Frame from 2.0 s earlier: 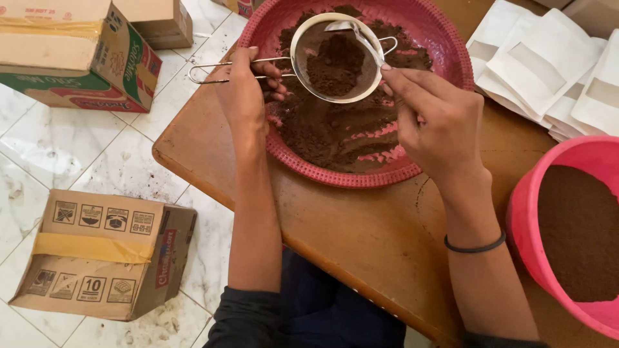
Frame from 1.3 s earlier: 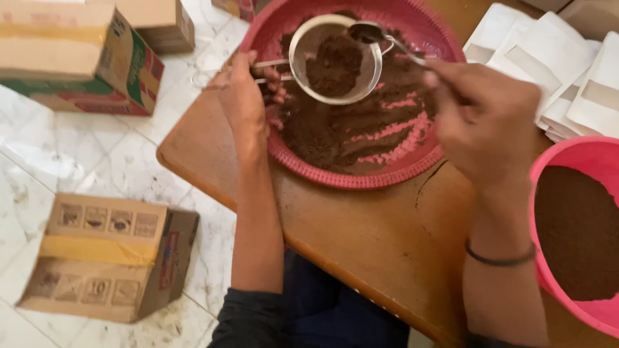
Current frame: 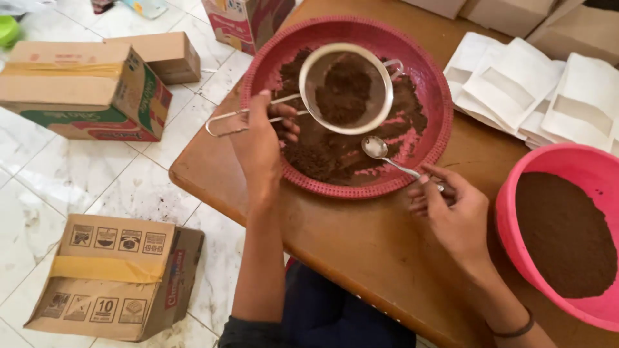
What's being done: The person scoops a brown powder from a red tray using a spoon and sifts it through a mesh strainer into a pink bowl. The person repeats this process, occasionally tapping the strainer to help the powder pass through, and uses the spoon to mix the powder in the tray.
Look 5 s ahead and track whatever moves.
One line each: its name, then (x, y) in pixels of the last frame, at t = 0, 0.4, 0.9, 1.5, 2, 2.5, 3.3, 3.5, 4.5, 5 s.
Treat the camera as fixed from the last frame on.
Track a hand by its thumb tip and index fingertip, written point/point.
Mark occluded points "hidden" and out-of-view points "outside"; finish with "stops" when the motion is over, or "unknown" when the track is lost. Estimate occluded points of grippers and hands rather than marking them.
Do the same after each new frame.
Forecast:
metal mesh strainer: (345, 88) (324, 108) (333, 100) (365, 104) (486, 183) (528, 233) (481, 227) (471, 223) (464, 211) (444, 228)
pink plastic bowl: (571, 232) (571, 232) (588, 232) (504, 237) (501, 243) stops
left hand: (268, 94)/(292, 109) (246, 114)/(279, 129) (252, 104)/(273, 117) (277, 89)/(298, 115) (474, 58)/(447, 102) outside/(537, 141) outside/(535, 166) (596, 166)/(542, 151) outside (607, 265)/(617, 240)
right hand: (420, 178)/(420, 166) (444, 206)/(458, 175) (466, 243)/(497, 211) (414, 284)/(431, 226) outside (566, 162)/(539, 158) (542, 172)/(532, 191) (549, 181)/(533, 193) outside (574, 248)/(617, 263)

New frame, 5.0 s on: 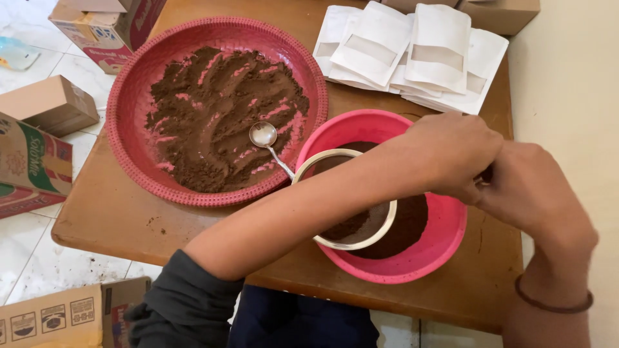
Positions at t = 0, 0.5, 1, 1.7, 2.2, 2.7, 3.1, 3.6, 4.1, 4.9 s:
metal mesh strainer: (345, 200) (349, 196) (350, 195) (410, 139) (406, 153) (413, 156) (413, 154) (398, 159) (395, 161) (421, 146)
left hand: (472, 190)/(477, 165) (425, 182)/(408, 161) (300, 184)/(281, 200) (357, 98)/(335, 128) (353, 122)/(334, 132) (350, 142)/(347, 87) (349, 142)/(342, 81) (340, 142)/(336, 81) (337, 140)/(335, 81) (353, 129)/(339, 79)
right hand: (451, 182)/(487, 184) (472, 164)/(497, 191) (471, 161)/(499, 189) (470, 179)/(502, 172) (471, 183)/(464, 162) (473, 187)/(468, 157) (471, 184)/(465, 152) (456, 189)/(445, 155) (452, 188)/(439, 153) (479, 182)/(468, 146)

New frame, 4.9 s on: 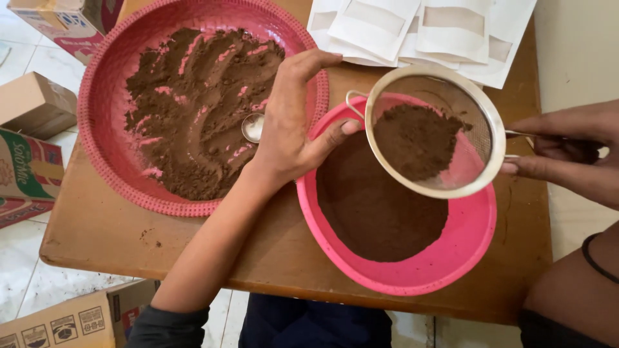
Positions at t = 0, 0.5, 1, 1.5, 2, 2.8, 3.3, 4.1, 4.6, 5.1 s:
metal mesh strainer: (434, 131) (418, 129) (427, 129) (439, 134) (434, 146) (408, 147) (394, 148) (408, 144) (427, 141) (423, 144)
left hand: (354, 123)/(333, 60) (353, 109)/(326, 52) (358, 111)/(329, 54) (364, 121)/(329, 52) (360, 129)/(328, 52) (338, 141)/(320, 58) (334, 145)/(319, 58) (353, 124)/(327, 61) (361, 131)/(330, 61) (353, 133)/(325, 58)
right hand: (506, 172)/(492, 129) (489, 167)/(478, 122) (494, 168)/(487, 123) (511, 173)/(499, 129) (512, 181)/(501, 133) (483, 182)/(471, 138) (465, 183)/(451, 138) (477, 179)/(461, 136) (498, 176)/(484, 136) (495, 180)/(478, 134)

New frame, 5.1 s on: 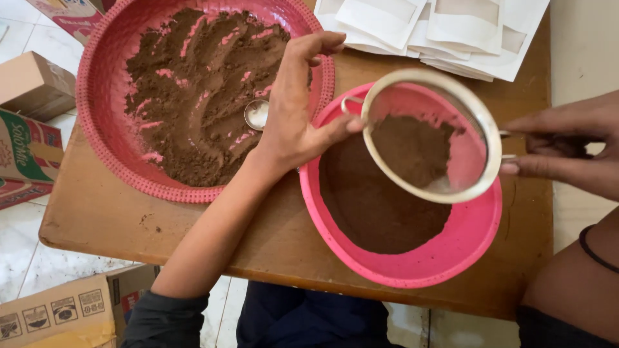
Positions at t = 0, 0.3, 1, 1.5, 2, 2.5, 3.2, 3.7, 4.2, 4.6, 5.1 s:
metal mesh strainer: (431, 135) (415, 135) (402, 135) (422, 123) (445, 137) (473, 134) (481, 143) (484, 141) (468, 135) (448, 143) (446, 141)
left hand: (362, 120)/(335, 40) (359, 118)/(333, 40) (354, 107)/(333, 36) (363, 108)/(335, 40) (372, 117)/(337, 36) (404, 118)/(370, 30) (418, 134)/(383, 39) (360, 103)/(361, 70) (349, 95)/(341, 74) (331, 107)/(338, 61) (362, 106)/(348, 65)
right hand: (504, 173)/(489, 126) (487, 170)/(475, 128) (477, 176)/(458, 131) (490, 162)/(480, 118) (522, 176)/(505, 124) (551, 175)/(529, 133) (563, 184)/(546, 143) (567, 186)/(551, 138) (546, 176)/(531, 133) (527, 179)/(510, 140) (525, 174)/(504, 134)

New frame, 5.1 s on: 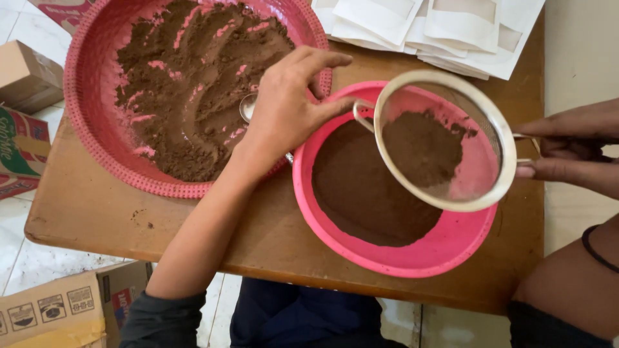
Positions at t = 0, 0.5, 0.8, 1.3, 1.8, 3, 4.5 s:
metal mesh strainer: (445, 140) (444, 147) (446, 136) (442, 122) (436, 119) (421, 113) (414, 156)
left hand: (362, 103)/(349, 61) (340, 104)/(349, 87) (342, 97)/(349, 68) (337, 107)/(341, 95) (365, 105)/(343, 40) (358, 86)/(328, 27) (354, 145)/(335, 37)
right hand: (522, 174)/(502, 134) (521, 180)/(502, 138) (522, 174)/(506, 128) (513, 162)/(500, 118) (509, 164)/(501, 116) (487, 157)/(480, 117) (487, 186)/(468, 137)

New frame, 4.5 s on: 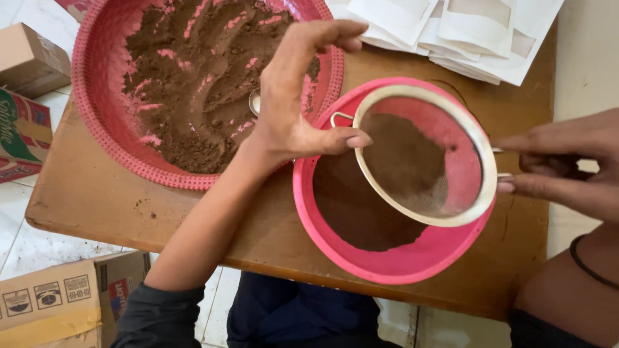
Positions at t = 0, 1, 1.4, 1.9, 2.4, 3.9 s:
metal mesh strainer: (425, 156) (431, 117) (423, 115) (408, 106) (409, 118) (441, 115)
left hand: (370, 141)/(355, 29) (371, 81)/(352, 20) (367, 76)/(351, 20) (359, 74)/(348, 19) (351, 67)/(351, 21) (348, 82)/(345, 55)
right hand: (498, 189)/(481, 139) (497, 160)/(491, 114) (492, 162)/(485, 115) (472, 153)/(464, 116) (478, 166)/(466, 121) (512, 161)/(509, 116)

